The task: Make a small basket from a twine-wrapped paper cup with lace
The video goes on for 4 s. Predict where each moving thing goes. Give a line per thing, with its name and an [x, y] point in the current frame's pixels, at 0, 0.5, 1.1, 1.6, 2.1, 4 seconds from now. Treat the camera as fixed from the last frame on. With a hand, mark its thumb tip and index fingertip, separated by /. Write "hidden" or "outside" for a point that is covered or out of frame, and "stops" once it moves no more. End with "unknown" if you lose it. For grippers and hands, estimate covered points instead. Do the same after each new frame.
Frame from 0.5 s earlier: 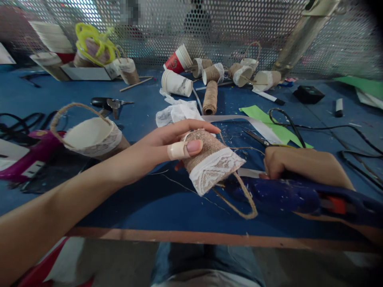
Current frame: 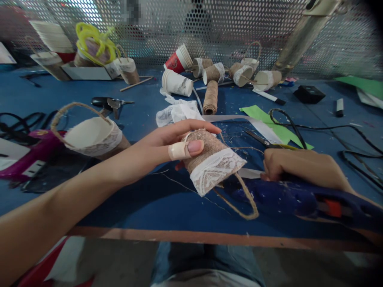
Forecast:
right hand: [277, 171]/[283, 186] [275, 171]/[280, 185] [276, 175]/[277, 188] [276, 176]/[275, 188] [277, 174]/[275, 187] [273, 166]/[274, 185]

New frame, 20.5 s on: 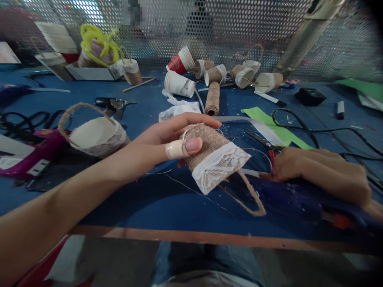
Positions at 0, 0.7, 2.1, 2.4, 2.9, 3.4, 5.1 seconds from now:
twine-wrapped cup basket with lace trim: [214, 158] [220, 160] [211, 160] [218, 180] [214, 163] [211, 164] [214, 169]
blue hot glue gun: [308, 204] [313, 187] [319, 179] [320, 187] [324, 183] [306, 181] hidden
left hand: [207, 141]/[219, 127] [210, 174]/[218, 142] [208, 136]/[212, 152] [206, 200]/[224, 159] [207, 183]/[220, 140] [203, 179]/[218, 145] [207, 187]/[220, 152]
right hand: [292, 183]/[280, 189] [285, 171]/[291, 174] [289, 168]/[299, 168] [292, 170]/[295, 173] [294, 155]/[302, 170] [282, 162]/[293, 169] unknown

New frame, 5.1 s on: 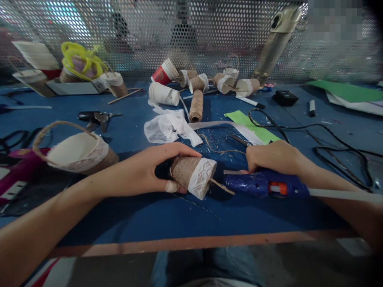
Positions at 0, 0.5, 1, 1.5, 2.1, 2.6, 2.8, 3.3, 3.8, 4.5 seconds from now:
blue hot glue gun: hidden [266, 179] [262, 186] [260, 186] [262, 183] [262, 182] [260, 183] [261, 183] [263, 186] [260, 183]

